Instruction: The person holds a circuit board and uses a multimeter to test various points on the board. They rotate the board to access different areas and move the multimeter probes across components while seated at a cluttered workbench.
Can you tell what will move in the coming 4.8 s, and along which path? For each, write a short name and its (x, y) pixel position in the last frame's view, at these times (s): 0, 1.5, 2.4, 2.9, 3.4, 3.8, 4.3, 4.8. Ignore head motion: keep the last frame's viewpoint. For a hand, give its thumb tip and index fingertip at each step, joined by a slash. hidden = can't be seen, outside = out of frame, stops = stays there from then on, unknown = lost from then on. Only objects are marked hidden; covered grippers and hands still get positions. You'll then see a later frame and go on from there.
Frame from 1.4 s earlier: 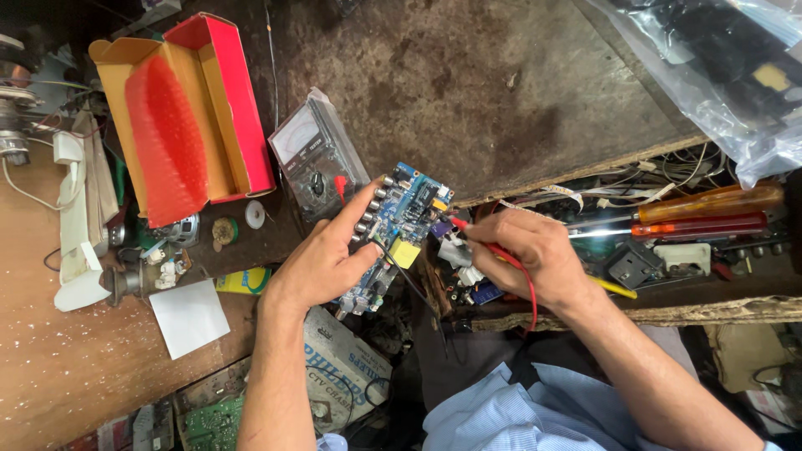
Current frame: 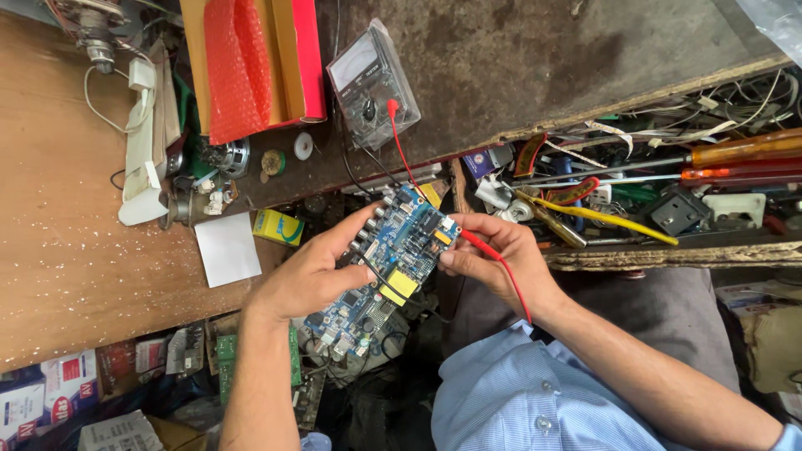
blue circuit board: (382, 273) (377, 319) (387, 315) (479, 300) (490, 279) (529, 191) (541, 92) (529, 92)
red multimeter probe: (479, 244) (457, 271) (478, 275) (588, 283) (607, 260) (667, 176) (690, 25) outside
black multimeter probe: (358, 253) (352, 322) (362, 299) (451, 280) (453, 261) (358, 227) (371, 233) (422, 178)
left hand: (367, 277)/(382, 207) (364, 330)/(357, 245) (378, 314)/(386, 247) (465, 305)/(489, 241) (474, 285)/(493, 216) (352, 230)/(354, 210) (324, 239)/(349, 208) (441, 182)/(425, 169)
right hand: (449, 258)/(444, 223) (433, 285)/(424, 254) (453, 292)/(443, 255) (570, 281)/(554, 261) (592, 249)/(574, 243) (646, 172)/(626, 159) (645, 17)/(632, 17) outside

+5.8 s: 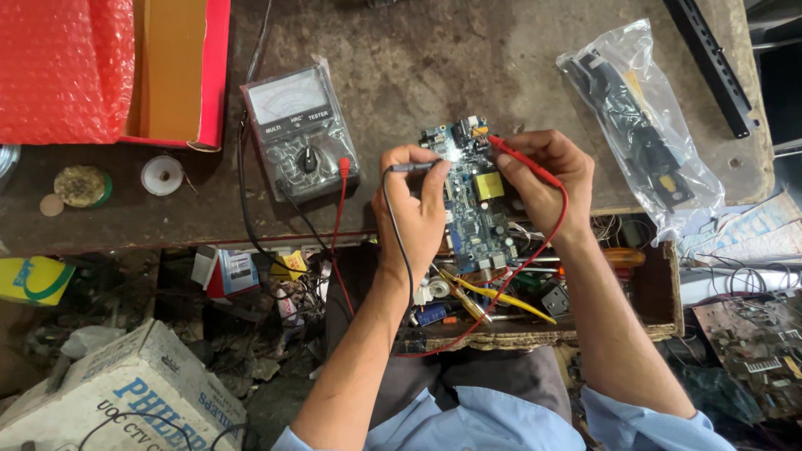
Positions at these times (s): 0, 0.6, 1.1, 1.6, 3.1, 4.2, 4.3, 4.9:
blue circuit board: (469, 197) (471, 196) (471, 196) (471, 196) (471, 223) (471, 231) stops
red multimeter probe: (521, 159) (533, 137) (531, 139) (528, 138) (527, 251) (543, 237) stops
black multimeter probe: (412, 167) (423, 136) (424, 133) (423, 133) (436, 186) (446, 192) (446, 192) (445, 185)
left hand: (444, 166)/(426, 160) (453, 137)/(433, 129) (452, 130)/(433, 119) (451, 128)/(433, 114) (463, 188)/(452, 173) (471, 196)/(459, 191) (471, 196)/(459, 192) (470, 191)/(459, 182)
right hand: (506, 157)/(511, 146) (512, 132)/(511, 128) (502, 129)/(501, 128) (502, 129)/(502, 129) (514, 239)/(526, 229) (523, 225)/(525, 215) stops

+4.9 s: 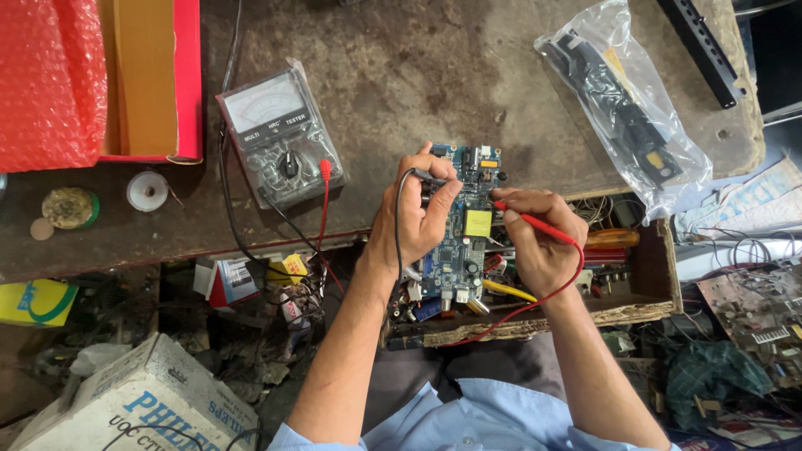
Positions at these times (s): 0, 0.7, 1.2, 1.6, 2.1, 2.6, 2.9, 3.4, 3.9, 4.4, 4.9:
blue circuit board: (459, 223) (459, 223) (459, 223) (459, 223) (459, 223) (469, 211) (472, 205) (492, 194) (485, 192) stops
red multimeter probe: (533, 222) (528, 218) (522, 218) (523, 215) (525, 213) (508, 276) (509, 260) (532, 247) (546, 213) (509, 215) (510, 219)
black multimeter probe: (430, 178) (433, 180) (432, 183) (441, 175) (443, 172) (420, 178) (412, 167) (431, 142) stops
left hand: (455, 182)/(443, 174) (458, 184)/(443, 177) (459, 185)/(445, 179) (462, 183)/(442, 161) (465, 183)/(444, 154) (450, 176)/(432, 172) (443, 166)/(424, 161) (455, 153)/(438, 140) (459, 150)/(442, 133) (463, 154)/(442, 136) (462, 157)/(439, 137)
right hand: (513, 208)/(513, 207) (508, 207)/(510, 204) (501, 206)/(504, 200) (502, 202)/(503, 196) (506, 202)/(506, 197) (477, 280)/(492, 246) (482, 279)/(491, 238) (516, 253)/(519, 226) (528, 211)/(524, 178) (490, 196)/(496, 188) (494, 208)/(496, 205)

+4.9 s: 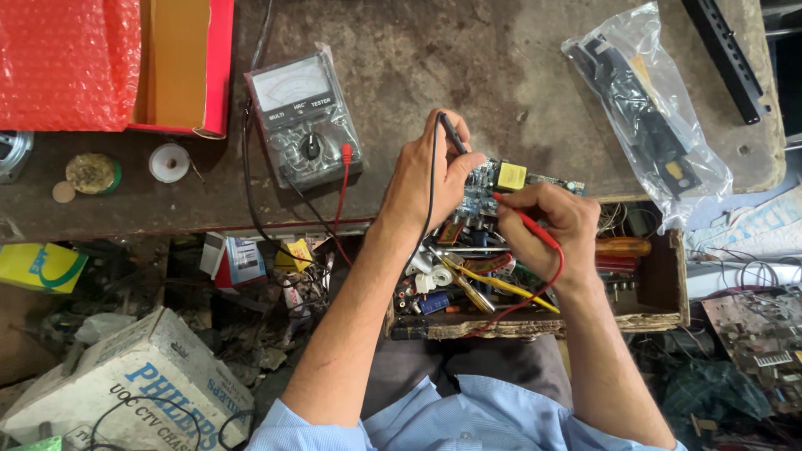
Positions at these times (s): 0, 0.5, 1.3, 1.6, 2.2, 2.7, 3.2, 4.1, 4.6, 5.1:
red multimeter probe: (523, 218) (516, 213) (521, 205) (521, 202) (528, 201) (530, 205) (531, 206) (528, 206) stops
black multimeter probe: (454, 134) (454, 126) (460, 121) (452, 121) (434, 140) (443, 138) (441, 129) (447, 136) stops
left hand: (479, 153)/(458, 131) (481, 151)/(459, 129) (484, 148)/(465, 123) (480, 145)/(457, 122) (463, 153)/(446, 139) (470, 153)/(451, 138) (472, 143)/(452, 125) (474, 150)/(455, 135) stops
right hand: (507, 206)/(509, 203) (499, 208)/(497, 197) (502, 199)/(501, 191) (503, 196)/(503, 190) (510, 196)/(511, 185) (510, 197)/(510, 193) (510, 198)/(512, 195) (509, 198)/(510, 196) (501, 196)/(506, 198) (501, 195)/(503, 193)

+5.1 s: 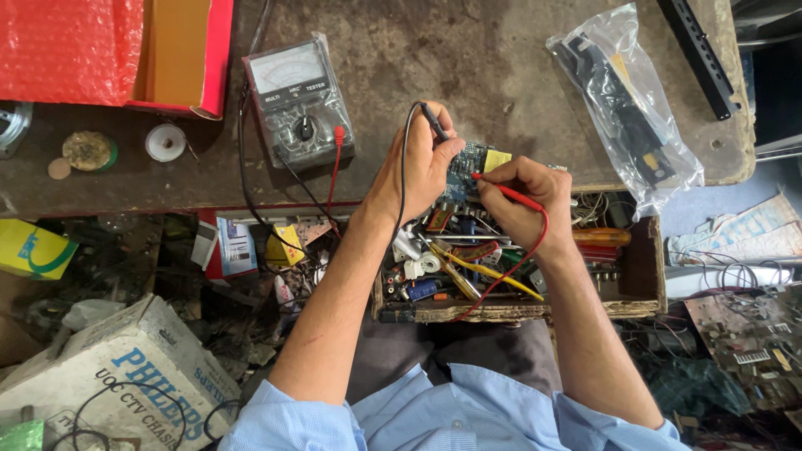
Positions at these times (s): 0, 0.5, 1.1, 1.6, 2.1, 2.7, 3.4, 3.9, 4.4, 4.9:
black multimeter probe: (435, 123) (435, 124) (416, 148) (415, 155) (417, 157) (421, 160) (417, 164) (406, 166) stops
left hand: (459, 139)/(443, 124) (458, 141)/(444, 127) (447, 157)/(432, 147) (446, 161)/(432, 152) (449, 163)/(435, 154) (451, 165)/(437, 160) (448, 168)/(436, 164) (443, 167)/(429, 159) stops

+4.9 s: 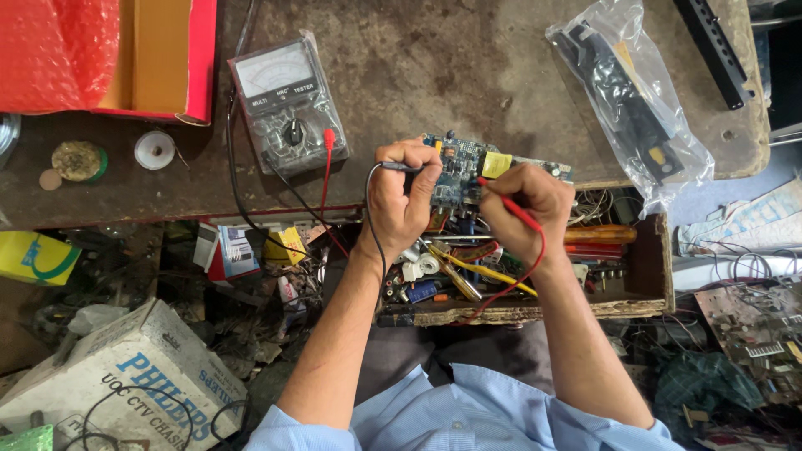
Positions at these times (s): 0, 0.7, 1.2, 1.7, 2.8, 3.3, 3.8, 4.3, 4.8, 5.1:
blue circuit board: (484, 175) (472, 176) (487, 178) (479, 185) (479, 185) (491, 204) (482, 203) (457, 203) stops
red multimeter probe: (509, 204) (500, 181) (501, 215) (500, 215) (585, 257) (557, 248) (541, 244) (542, 254) (512, 268) (512, 272)
black multimeter probe: (400, 167) (413, 163) (405, 169) (414, 179) (388, 184) (316, 243) (380, 245) (376, 264) stops
left hand: (438, 166)/(425, 160) (439, 165)/(425, 158) (436, 168)/(423, 161) (439, 166)/(416, 166) (418, 169)/(400, 169) (354, 217)/(346, 221) (427, 224)/(412, 220) (423, 233)/(402, 227) stops
right hand: (487, 188)/(494, 192) (483, 175)/(487, 156) (484, 204)/(487, 197) (483, 205)/(485, 201) (570, 248)/(578, 239) (536, 230)/(561, 229) (520, 232)/(544, 228) (577, 274)/(546, 251) (497, 249)/(511, 251) (498, 257)/(511, 258)

